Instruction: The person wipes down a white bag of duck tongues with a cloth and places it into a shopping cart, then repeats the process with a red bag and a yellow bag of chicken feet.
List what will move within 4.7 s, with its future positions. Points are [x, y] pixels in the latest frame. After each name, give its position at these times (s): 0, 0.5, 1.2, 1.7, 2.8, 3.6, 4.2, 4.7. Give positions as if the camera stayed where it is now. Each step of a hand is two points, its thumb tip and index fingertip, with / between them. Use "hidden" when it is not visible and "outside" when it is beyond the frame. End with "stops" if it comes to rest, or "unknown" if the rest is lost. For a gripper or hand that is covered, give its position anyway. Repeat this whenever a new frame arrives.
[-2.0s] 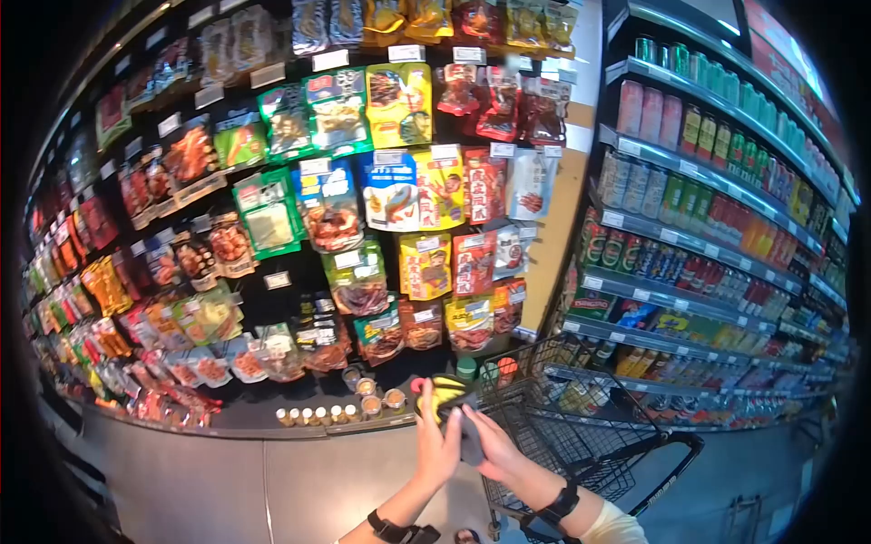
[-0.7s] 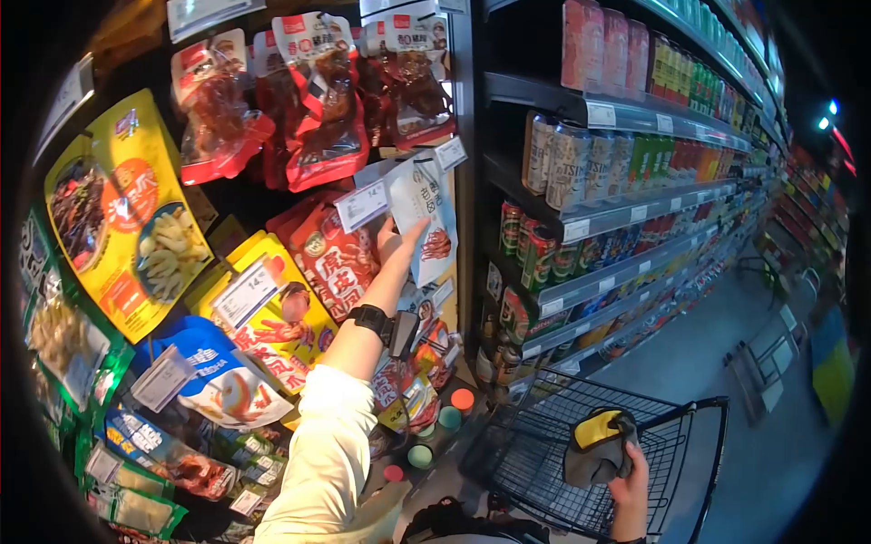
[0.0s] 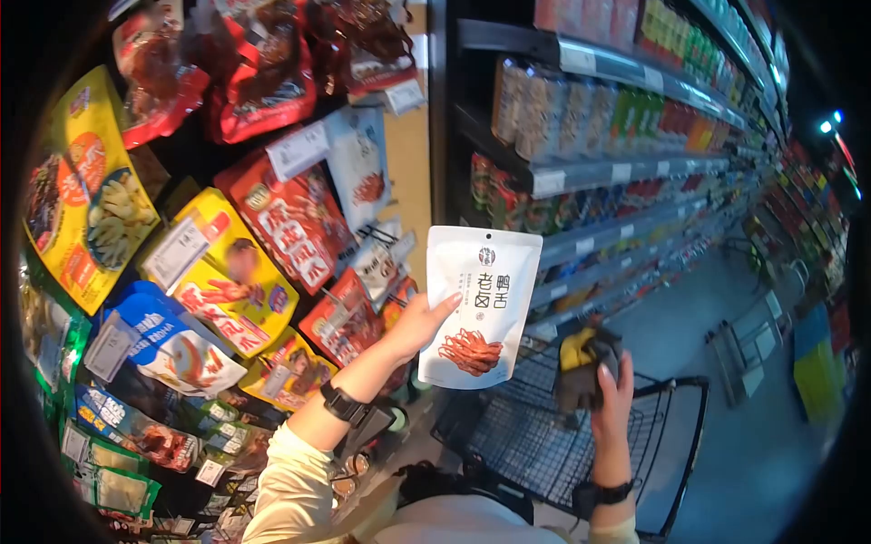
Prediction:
gray and yellow cleaning cloth: [585, 370] [485, 338] [477, 346] [447, 385] [463, 385] [551, 360] [447, 465] [440, 428]
white bag of duck tongues: [478, 307] [477, 335] [453, 374] [419, 339] [408, 323] [494, 321] [430, 381] [421, 397]
left hand: [460, 300]/[466, 295] [448, 362]/[473, 348] [427, 356]/[465, 347] [379, 343]/[428, 331] [356, 328]/[397, 310] [438, 353]/[438, 350] [400, 420]/[436, 398] [411, 411]/[445, 393]
right hand: [601, 370]/[608, 347] [446, 399]/[468, 331] [465, 386]/[480, 324] [453, 441]/[428, 397] [477, 443]/[444, 407] [530, 371]/[536, 349] [465, 480]/[438, 451] [446, 470]/[412, 428]

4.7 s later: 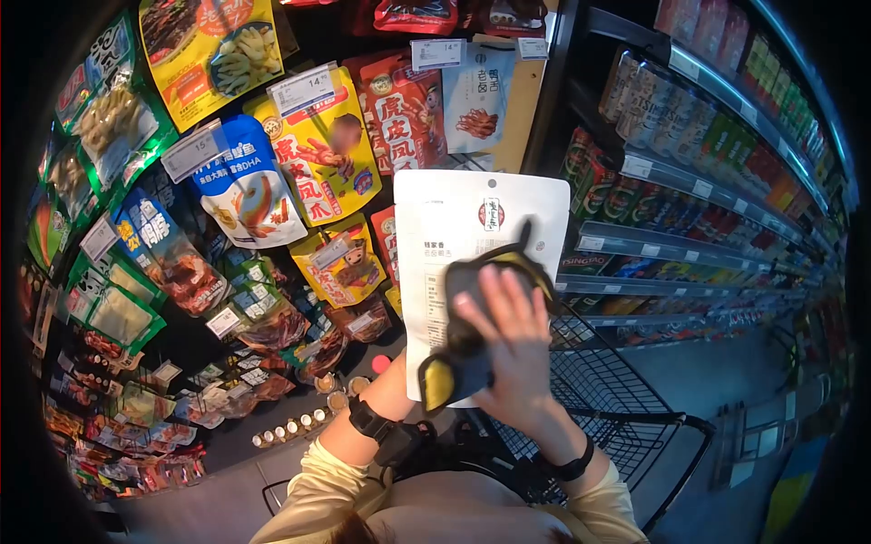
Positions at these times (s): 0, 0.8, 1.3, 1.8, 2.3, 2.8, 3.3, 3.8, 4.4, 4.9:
gray and yellow cleaning cloth: [483, 316] [522, 304] [476, 362] [437, 370] [458, 328] [461, 348] [540, 342] [591, 336] [529, 326] [534, 325]
white bag of duck tongues: [476, 283] [481, 310] [464, 304] [444, 300] [448, 317] [444, 316] [480, 285] [488, 289] [505, 330] [500, 320]
left hand: [452, 312]/[488, 313] [457, 325]/[493, 329] [432, 326]/[472, 330] [437, 322]/[476, 326] [453, 314]/[499, 306] [429, 301]/[479, 299] [465, 302]/[482, 297] [491, 336]/[494, 315] [500, 366]/[513, 334] [494, 355]/[505, 321]
right hand: [467, 372]/[463, 295] [495, 338]/[521, 274] [471, 416]/[459, 354] [439, 428]/[417, 366] [453, 383]/[447, 331] [472, 387]/[449, 360] [521, 339]/[535, 313] [575, 349]/[584, 333] [526, 371]/[524, 325] [523, 368]/[524, 323]

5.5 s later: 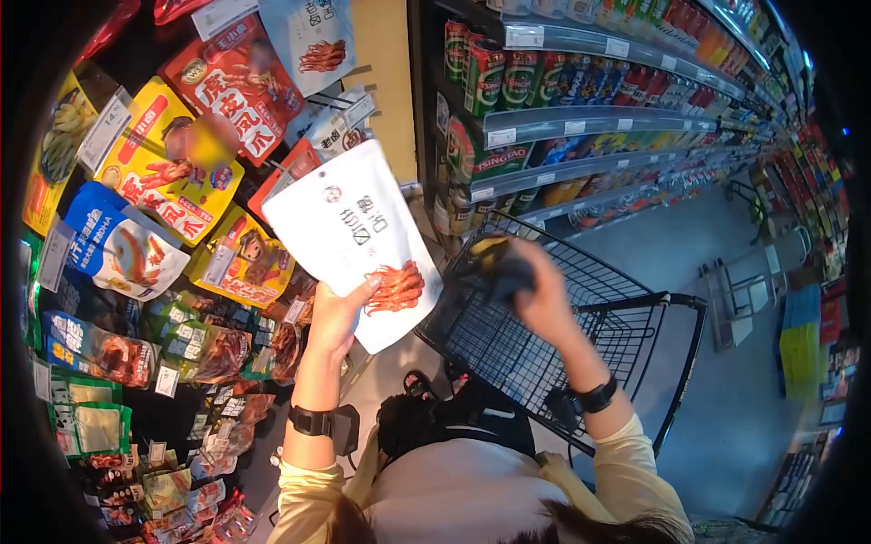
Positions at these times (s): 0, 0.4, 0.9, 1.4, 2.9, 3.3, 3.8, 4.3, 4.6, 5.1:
gray and yellow cleaning cloth: [495, 268] [543, 288] [535, 269] [548, 235] [433, 14] [454, 135] [505, 188] [408, 229] [437, 186] [413, 226]
white bag of duck tongues: [357, 245] [480, 281] [513, 244] [506, 237] [481, 269] stops
white bag of duck tongues: [313, 34] [313, 34] [313, 34] [313, 34] [365, 17] [367, 142] [415, 230] [422, 231] [438, 257] [428, 234]
left hand: [383, 284]/[378, 259] [470, 320]/[472, 290] [412, 311]/[398, 293] [393, 308]/[386, 295] [318, 306]/[317, 300] [346, 262]/[327, 218] [423, 291]/[426, 258] [428, 307]/[430, 264] [452, 317]/[457, 278] [439, 309]/[438, 268]
right hand: [526, 289]/[509, 245] [526, 286]/[520, 265] [526, 258]/[529, 249] [541, 227]/[557, 218] outside [425, 100]/[420, 112] [543, 159]/[540, 134] [404, 306]/[369, 243] [418, 255]/[399, 177] [411, 303]/[376, 239]

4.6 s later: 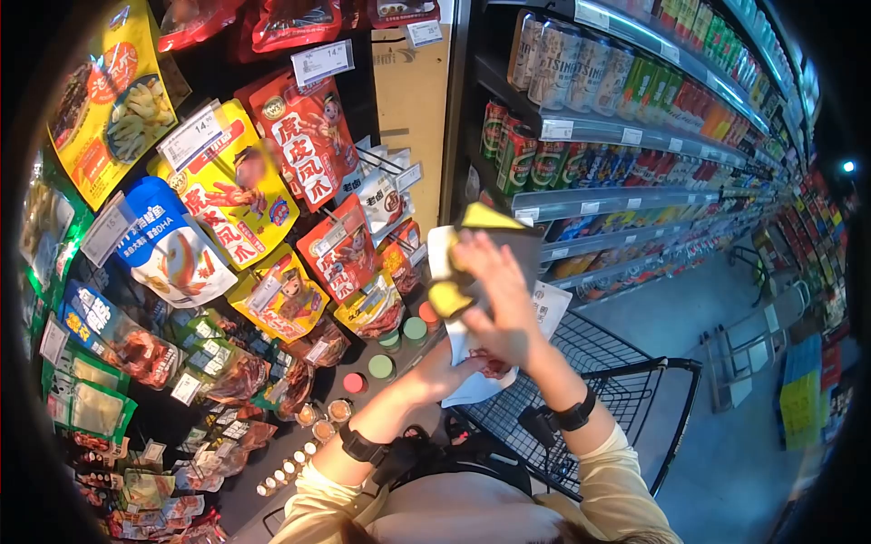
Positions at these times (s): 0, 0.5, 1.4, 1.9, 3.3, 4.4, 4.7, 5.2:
gray and yellow cleaning cloth: [487, 258] [465, 288] [504, 324] [455, 349] [425, 336] [396, 364] [426, 307] [441, 309]
white bag of duck tongues: [474, 316] [466, 296] [437, 280] [412, 293] [438, 301] [420, 312] [404, 330] [408, 311]
left hand: [481, 366]/[488, 335] [470, 360]/[472, 325] [417, 299]/[416, 285] [399, 298]/[432, 298] [405, 320]/[441, 303] [407, 331]/[432, 309] [388, 320]/[422, 295] [406, 324]/[433, 303]
right hand: [465, 312]/[460, 248] [454, 350]/[436, 295] [494, 339]/[506, 286] [432, 364]/[421, 336] [410, 391]/[391, 327] [414, 420]/[361, 366] [430, 334]/[416, 286] [426, 344]/[415, 323]

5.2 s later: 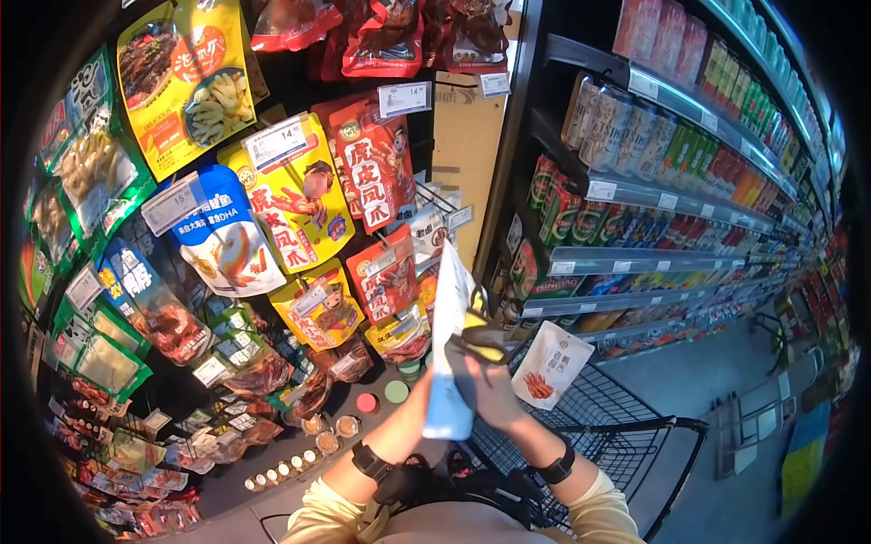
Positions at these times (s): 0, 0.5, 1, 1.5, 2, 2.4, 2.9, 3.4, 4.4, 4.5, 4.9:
gray and yellow cleaning cloth: [479, 343] [479, 332] [486, 389] [550, 397] [555, 422] [559, 416] [548, 404] [559, 390] [553, 394] [549, 383] [508, 325]
white bag of duck tongues: [449, 340] [455, 354] [447, 328] [531, 353] [547, 362] [570, 360] [553, 365] [568, 340] [556, 348] [543, 351] [543, 351]
left hand: [444, 351]/[471, 337] [457, 354]/[480, 347] [459, 343]/[406, 317] [484, 369]/[488, 363] [497, 381]/[497, 375] [504, 379]/[505, 370] [483, 384]/[484, 379] [483, 384]/[484, 379] [471, 376]/[472, 368] [483, 370]/[485, 359] [510, 338]/[488, 293]
right hand: [460, 372]/[453, 352] [467, 361]/[460, 335] [473, 390]/[473, 371] [538, 388]/[540, 374] [550, 406]/[560, 395] [557, 392]/[552, 393] [549, 384]/[574, 386] [567, 371]/[567, 370] [569, 374]/[563, 386] [567, 364]/[552, 368] [526, 317]/[496, 316]

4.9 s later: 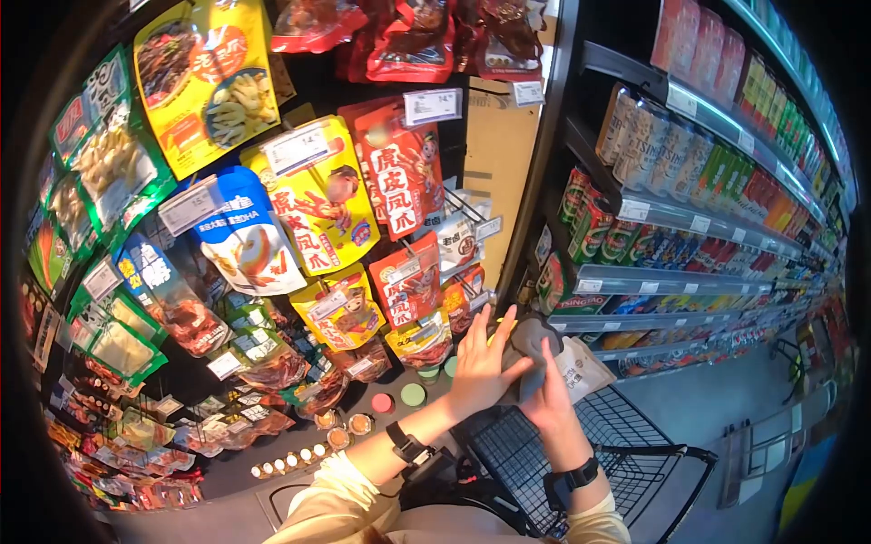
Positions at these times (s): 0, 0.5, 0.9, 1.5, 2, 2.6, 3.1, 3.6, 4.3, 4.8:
gray and yellow cleaning cloth: [528, 345] [559, 387] [578, 407] [582, 404] [563, 355] [543, 362] [542, 369] [537, 375] [576, 370] [473, 396]
red bag of chicken feet: [400, 170] [396, 166] [403, 167] [479, 224] [534, 363] [511, 395] [500, 389] [491, 373] [509, 390] [459, 360]
left hand: [529, 359]/[510, 312] [410, 173]/[361, 167] [419, 172]/[402, 168] [473, 226]/[473, 220] [531, 390]/[544, 369] [514, 407]/[527, 383] [504, 398]/[515, 373] [489, 384]/[498, 363] [500, 399]/[512, 381] [473, 392]/[486, 372]
right hand: [546, 339]/[517, 335] [599, 372]/[579, 354] [618, 396]/[597, 381] [623, 391]/[602, 375] [516, 401]/[567, 347] [505, 392]/[528, 341] [513, 387]/[538, 345] [503, 412]/[525, 368] [570, 362]/[572, 345] [458, 447]/[483, 381]

